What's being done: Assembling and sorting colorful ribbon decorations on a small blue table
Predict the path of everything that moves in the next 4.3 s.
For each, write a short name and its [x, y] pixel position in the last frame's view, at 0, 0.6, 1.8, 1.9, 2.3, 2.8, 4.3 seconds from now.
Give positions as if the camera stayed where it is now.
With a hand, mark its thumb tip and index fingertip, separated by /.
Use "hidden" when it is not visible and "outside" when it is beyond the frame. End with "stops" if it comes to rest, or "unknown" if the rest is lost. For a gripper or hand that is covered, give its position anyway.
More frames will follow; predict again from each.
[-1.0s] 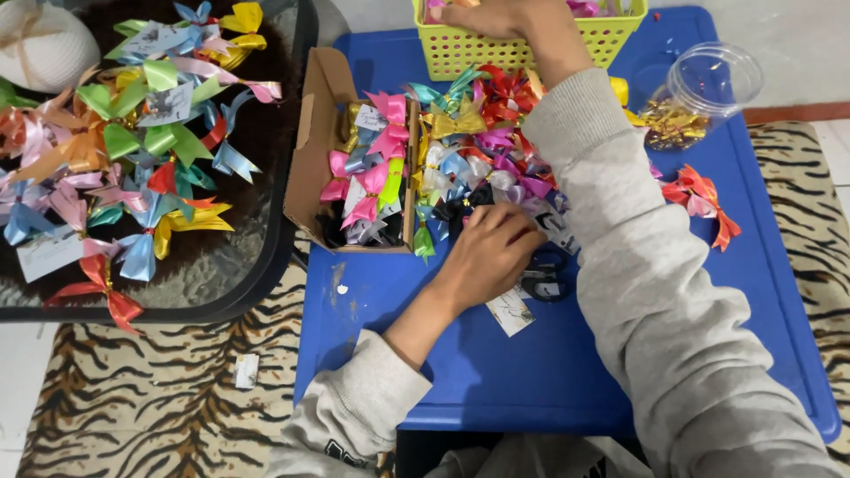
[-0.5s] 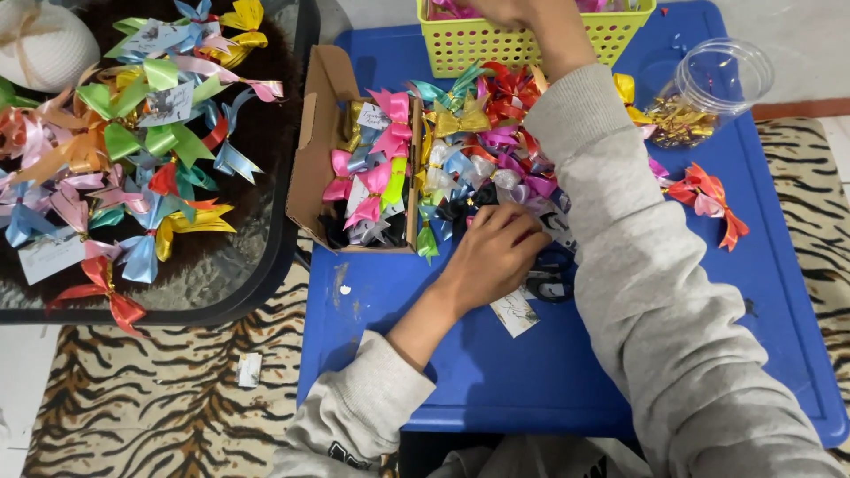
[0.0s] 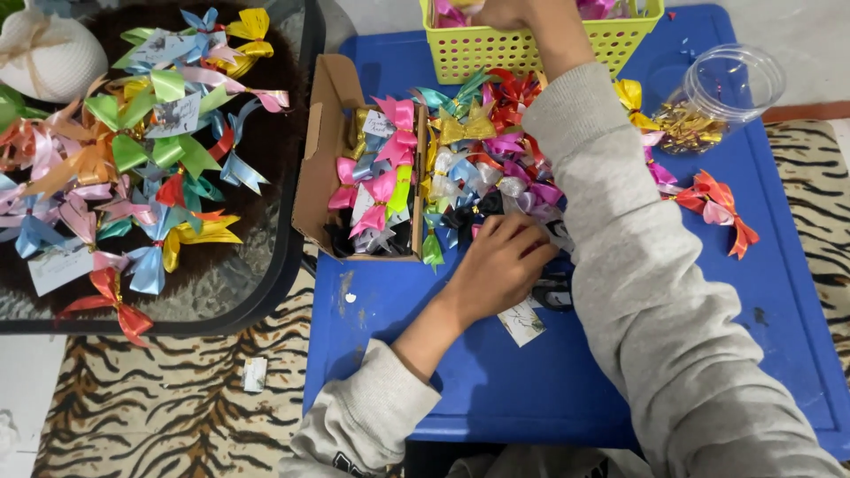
left hand: [551, 250]/[552, 253] [552, 247]/[553, 250] [555, 251]/[558, 253] [549, 258]/[558, 249] [551, 264]/[560, 252] [550, 259]/[556, 251] [541, 232]/[553, 213]
right hand: [498, 38]/[515, 25] [538, 81]/[548, 65] unknown

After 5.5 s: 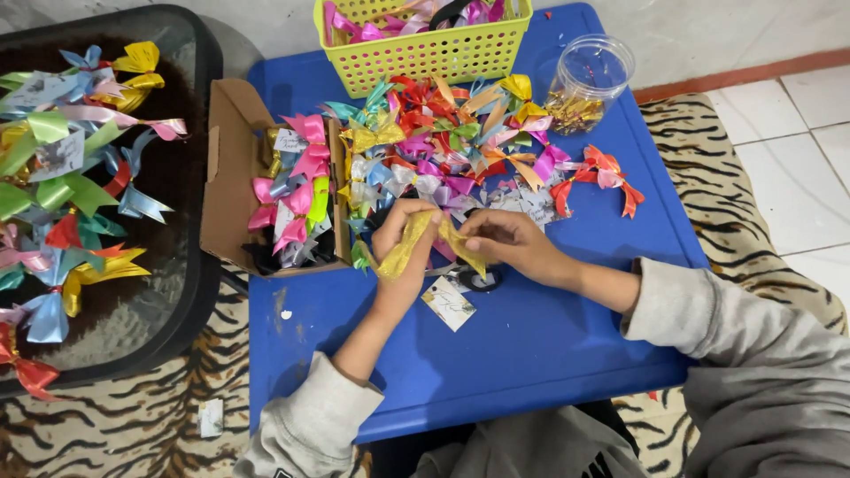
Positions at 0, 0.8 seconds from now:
left hand: [442, 212]/[442, 211] [392, 197]/[401, 193]
right hand: [468, 246]/[461, 238] [476, 245]/[491, 246]

